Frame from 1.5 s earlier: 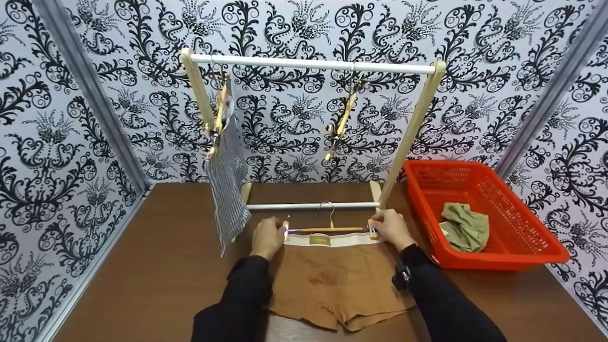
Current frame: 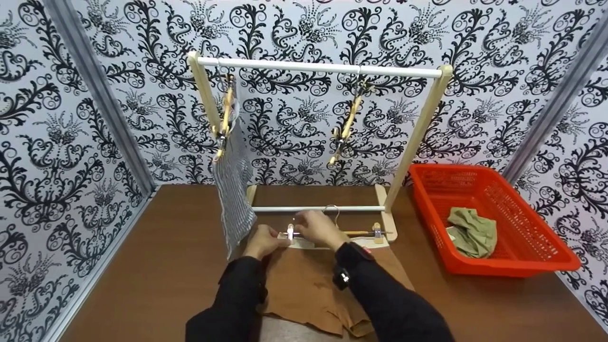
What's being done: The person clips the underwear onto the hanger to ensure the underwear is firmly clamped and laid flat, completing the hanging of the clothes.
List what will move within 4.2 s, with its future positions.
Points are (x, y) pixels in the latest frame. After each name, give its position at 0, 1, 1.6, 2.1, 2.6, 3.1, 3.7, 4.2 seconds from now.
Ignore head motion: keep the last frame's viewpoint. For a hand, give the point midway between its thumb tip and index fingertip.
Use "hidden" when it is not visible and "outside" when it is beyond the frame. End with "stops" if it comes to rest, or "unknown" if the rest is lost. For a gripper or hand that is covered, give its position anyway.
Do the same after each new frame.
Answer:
right hand: (298, 225) (292, 234) (286, 229) (288, 228) (289, 224) stops

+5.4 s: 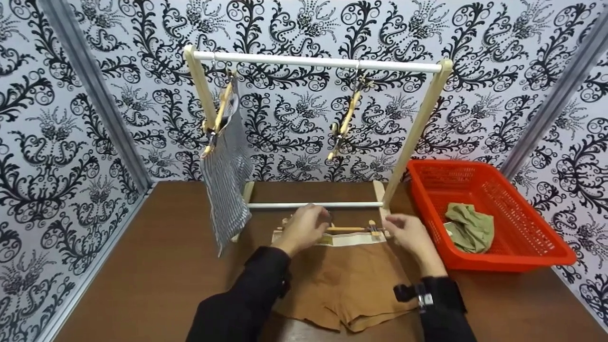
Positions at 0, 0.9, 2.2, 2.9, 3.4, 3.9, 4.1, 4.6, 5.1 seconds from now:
left hand: (330, 224) (364, 229) (369, 231) (368, 228) (369, 231) (369, 230) (372, 222) (380, 219) (379, 217)
right hand: (387, 223) (387, 241) (379, 236) (377, 234) (381, 234) (378, 233) (379, 231) stops

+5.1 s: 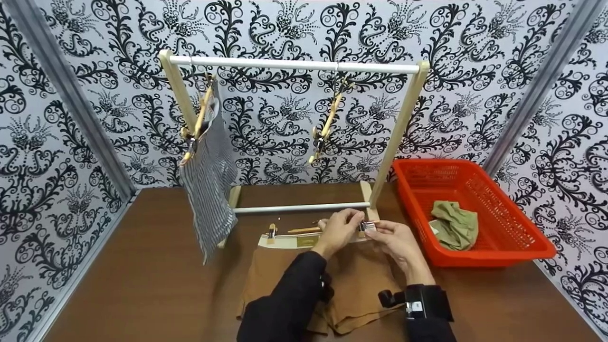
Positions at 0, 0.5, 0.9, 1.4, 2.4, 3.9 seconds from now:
left hand: (365, 217) (364, 214) (363, 211) (361, 210) (361, 211) (346, 209)

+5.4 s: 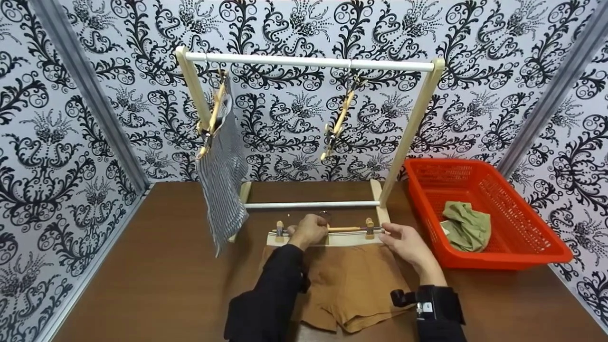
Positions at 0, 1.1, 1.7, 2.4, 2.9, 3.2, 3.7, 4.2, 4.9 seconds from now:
brown boxer briefs: (339, 280) (342, 272) (349, 251) (350, 234) (362, 236) (370, 234) (383, 216) (392, 187) (392, 183)
wooden clip hanger: (329, 229) (331, 225) (341, 204) (357, 191) (373, 184) (373, 182) (397, 157) (409, 121) (408, 123)
left hand: (329, 233) (330, 228) (340, 205) (356, 170) (370, 159) (365, 163) (394, 141) (404, 108) (404, 111)
right hand: (384, 234) (383, 230) (382, 221) (382, 219) (392, 208) (394, 208) (410, 190) (423, 154) (419, 150)

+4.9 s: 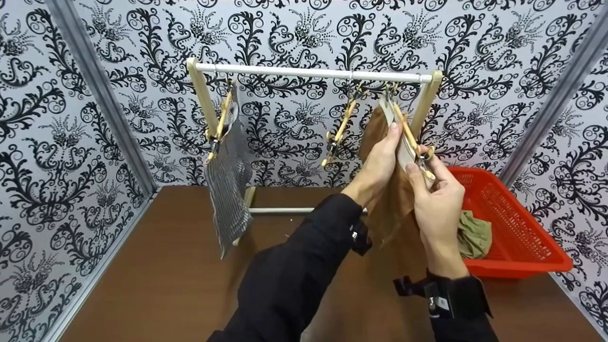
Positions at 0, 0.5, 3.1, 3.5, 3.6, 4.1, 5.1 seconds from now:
brown boxer briefs: (391, 190) (408, 190) (403, 174) stops
green underwear with white waistband: (474, 235) (474, 235) (464, 238) (471, 233) (473, 231) (439, 270) (312, 252)
left hand: (403, 120) (404, 127) (464, 247) (464, 235) (465, 234) (443, 247) (301, 236)
right hand: (417, 158) (433, 160) (472, 250) (474, 221) (474, 212) (449, 217) (343, 250)

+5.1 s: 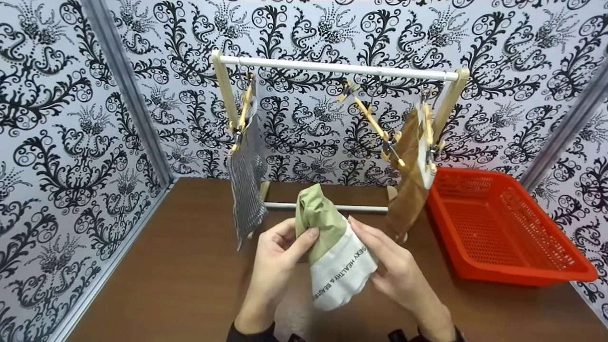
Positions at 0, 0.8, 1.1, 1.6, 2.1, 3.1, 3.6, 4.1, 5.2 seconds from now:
green underwear with white waistband: (331, 247) (350, 244) (370, 255) (378, 248) (379, 246) (334, 271) (339, 271) (336, 274) (353, 261)
left hand: (320, 230) (332, 231) (366, 262) (377, 267) (350, 242) (301, 221) (296, 222) (295, 221) (303, 230)
right hand: (362, 246) (372, 237) (387, 235) (395, 234) (403, 233) (377, 297) (385, 299) (380, 297) (409, 238)

